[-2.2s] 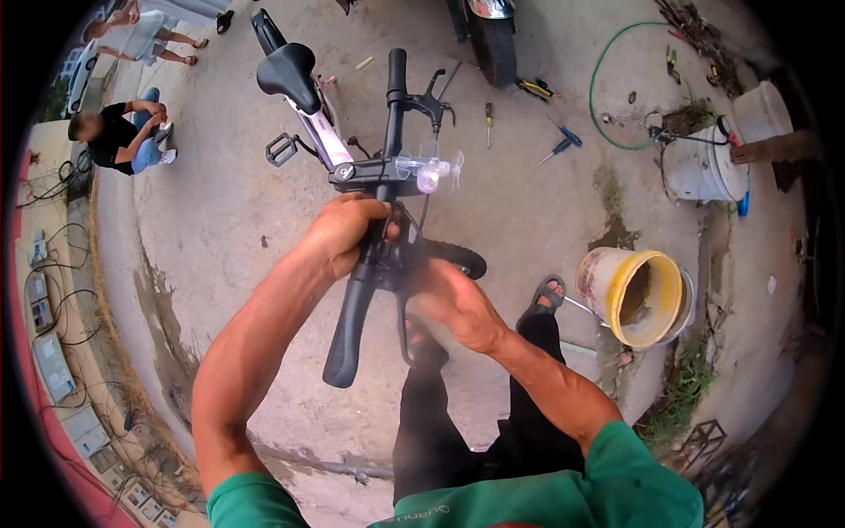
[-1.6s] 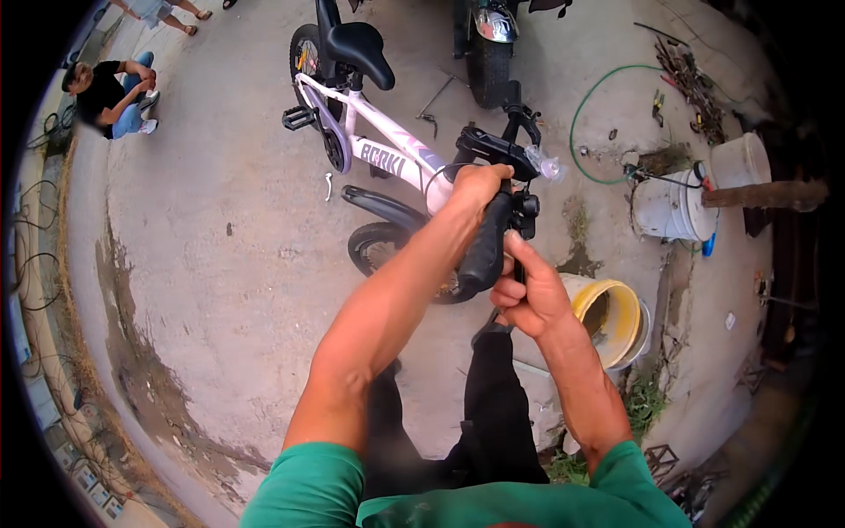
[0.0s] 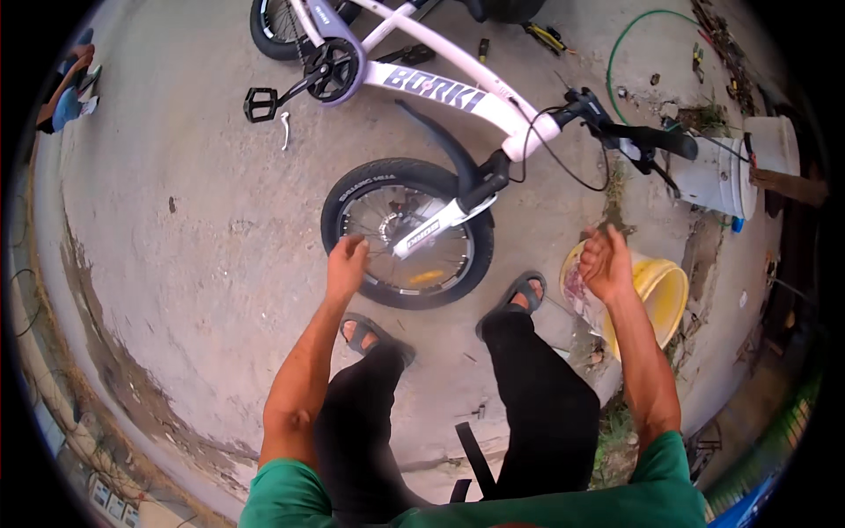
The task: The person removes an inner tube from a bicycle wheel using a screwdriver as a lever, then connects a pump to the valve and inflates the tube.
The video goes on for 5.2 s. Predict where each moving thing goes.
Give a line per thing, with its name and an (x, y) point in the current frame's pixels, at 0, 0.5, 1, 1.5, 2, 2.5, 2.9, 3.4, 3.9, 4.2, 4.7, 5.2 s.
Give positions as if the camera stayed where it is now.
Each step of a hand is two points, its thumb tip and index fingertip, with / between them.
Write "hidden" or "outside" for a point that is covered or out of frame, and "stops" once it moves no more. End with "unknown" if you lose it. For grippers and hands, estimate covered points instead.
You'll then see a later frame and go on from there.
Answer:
pink and white child's bicycle: (442, 112) (450, 117) (451, 115) (436, 108) (435, 116) (435, 116) (435, 116) (435, 116) (435, 116) (435, 116) (435, 116) (430, 125)
yellow-handled screwdriver: (483, 51) hidden hidden hidden hidden hidden hidden (489, 124) (509, 279) (396, 327) (380, 297) (463, 284)
blue-handled screwdriver: hidden hidden hidden hidden hidden hidden hidden (526, 164) (574, 337) (520, 361) (515, 270) (490, 271)
left hand: (364, 250)/(364, 245) (341, 177)/(337, 175) (344, 166)/(342, 174) (324, 172)/(327, 177) (304, 224)/(299, 228) (321, 253)/(311, 250) (303, 308)/(293, 306) (335, 248)/(332, 242) (455, 290)/(466, 275) (438, 313)/(461, 294) (358, 296)/(364, 278) (438, 274)/(449, 264)
right hand: (608, 225)/(588, 229) (481, 226)/(480, 216) (481, 218)/(476, 214) (510, 190)/(508, 180) (552, 125)/(549, 115) (496, 112)/(496, 98) (493, 104)/(492, 93) (509, 134)/(508, 134) (565, 310)/(561, 309) (508, 345)/(503, 339) (496, 233)/(502, 229) (471, 246)/(474, 230)

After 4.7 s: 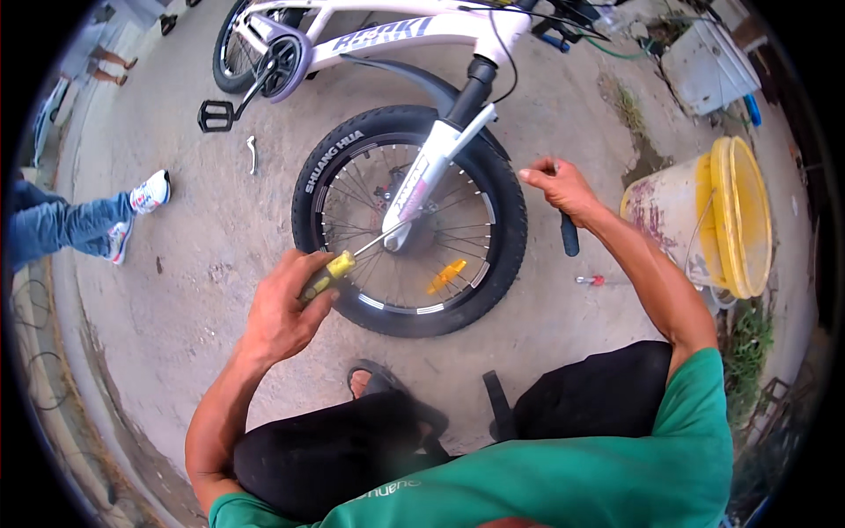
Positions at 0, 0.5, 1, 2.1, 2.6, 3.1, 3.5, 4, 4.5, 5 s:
pink and white child's bicycle: (403, 86) (395, 86) (391, 68) (397, 84) stops
yellow-handled screwdriver: (349, 259) (471, 202) (496, 173) (454, 214) (452, 216) (454, 214) stops
blue-handled screwdriver: (566, 222) (535, 248) (527, 243) (579, 204) (570, 278) (556, 284) (559, 266) (561, 249) (559, 248) (519, 290)
left hand: (332, 290)/(334, 254) (447, 217)/(461, 195) (487, 164)/(490, 155) (438, 248)/(442, 211) (438, 243)/(436, 213) (441, 238)/(437, 198) stops
right hand: (521, 174)/(528, 177) (496, 211)/(494, 198) (492, 203)/(487, 199) (537, 187)/(540, 198) (565, 279)/(555, 275) (562, 277)/(543, 266) (564, 258)/(540, 253) (562, 240)/(541, 241) (559, 240)/(541, 244) (514, 271)/(501, 274)

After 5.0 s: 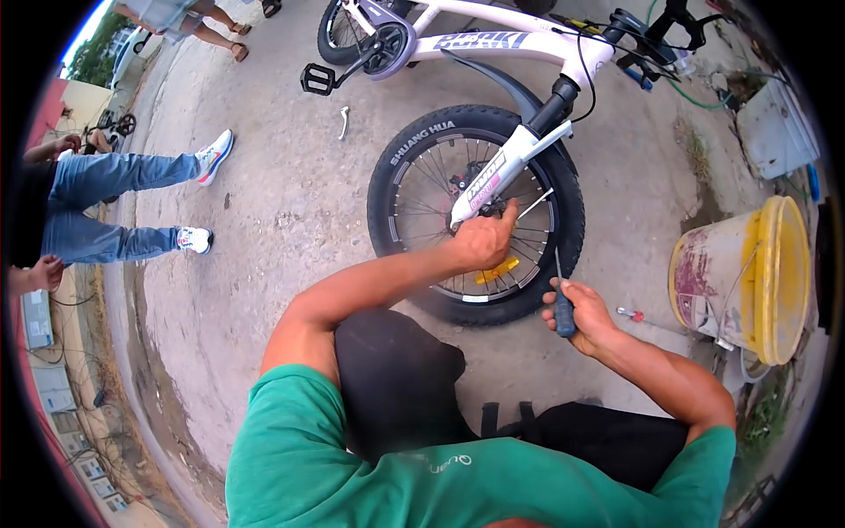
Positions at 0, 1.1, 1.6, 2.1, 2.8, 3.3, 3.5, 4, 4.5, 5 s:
blue-handled screwdriver: (562, 301) (513, 367) (562, 344) (569, 334) (523, 319) (531, 305) (535, 262) (540, 211) (527, 210) (531, 209)
left hand: (502, 239)/(509, 201) (509, 244)/(514, 200) (506, 244)/(510, 202) (506, 244)/(510, 201) (500, 243)/(505, 202) (506, 239)/(513, 199) (506, 239)/(512, 197) (508, 248)/(508, 200) (513, 236)/(509, 203) (538, 218)/(515, 215)
right hand: (562, 281)/(550, 282) (512, 335)/(505, 339) (555, 331)/(550, 342) (566, 331)/(557, 330) (520, 303)/(519, 315) (524, 322)/(521, 297) (526, 280)/(528, 270) (532, 225)/(540, 225) (537, 235)/(536, 220) (584, 232)/(589, 225)

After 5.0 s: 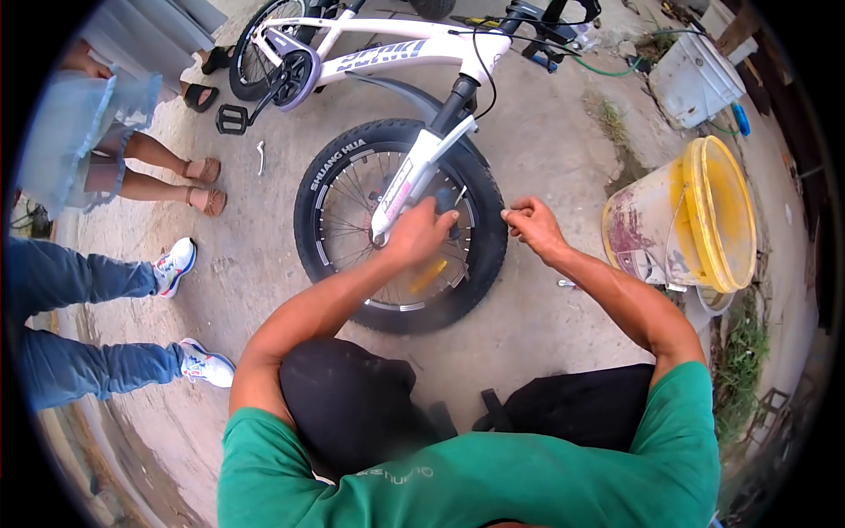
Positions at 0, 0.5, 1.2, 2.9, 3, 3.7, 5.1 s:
pink and white child's bicycle: (396, 95) (397, 98) (369, 100) (380, 99) (380, 98) (379, 97) (388, 90)
yellow-handled screwdriver: (449, 214) (449, 218) (457, 211) (468, 338) stops
blue-handled screwdriver: (445, 207) (452, 198) (449, 203) (511, 359) stops
left hand: (453, 215)/(431, 217) (461, 213)/(438, 209) (455, 221)/(434, 223) (476, 226)/(473, 228) (476, 225)/(474, 230) (443, 320)/(431, 313) (372, 339)/(364, 320)
right hand: (501, 217)/(507, 210) (485, 260)/(484, 234) (480, 252)/(472, 240) (509, 209)/(465, 242) (508, 209)/(465, 242) (493, 212)/(461, 235) (489, 233)/(470, 265)

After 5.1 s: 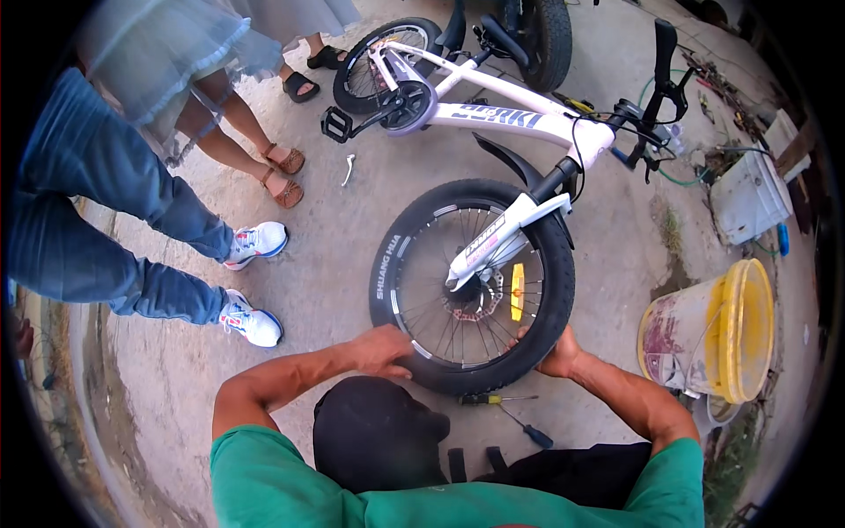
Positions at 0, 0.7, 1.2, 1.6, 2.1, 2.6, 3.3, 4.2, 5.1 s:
pink and white child's bicycle: (499, 153) (490, 155) (486, 164) (485, 164) (489, 165) (501, 159) (504, 160) (495, 156) (493, 155)
left hand: (410, 376)/(408, 356) (503, 375)/(499, 368) (389, 374)/(390, 354) (409, 378)/(405, 359) (420, 339)/(416, 336) stops

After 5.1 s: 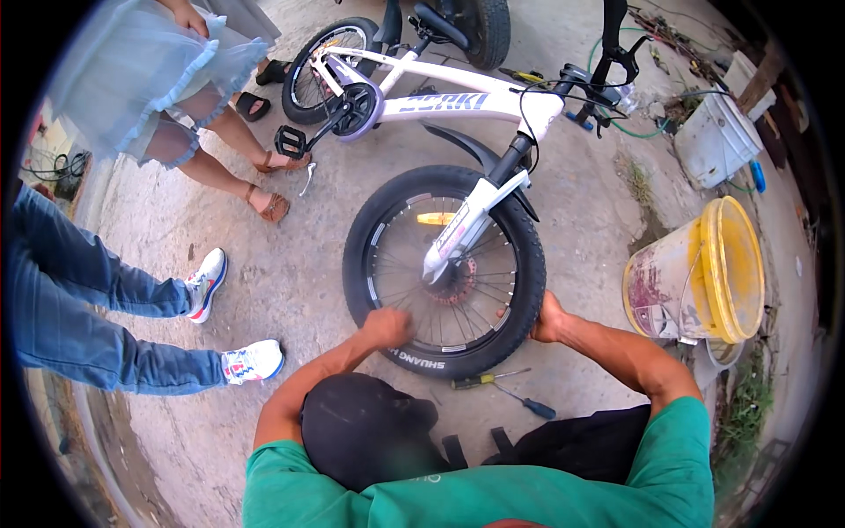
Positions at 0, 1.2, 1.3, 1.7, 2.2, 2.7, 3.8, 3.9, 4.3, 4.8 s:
pink and white child's bicycle: (449, 139) (450, 140) (448, 141) (449, 151) (452, 151) (452, 152) (458, 161) (458, 158) (453, 154) (443, 148)
left hand: (407, 330)/(402, 326) (407, 332)/(404, 328) (409, 330)/(404, 326) (428, 336)/(427, 327) (434, 399)/(440, 391) (429, 379)/(430, 354) (409, 385)/(397, 363) (409, 385)/(397, 362) (397, 381)/(400, 360) (391, 382)/(395, 363)

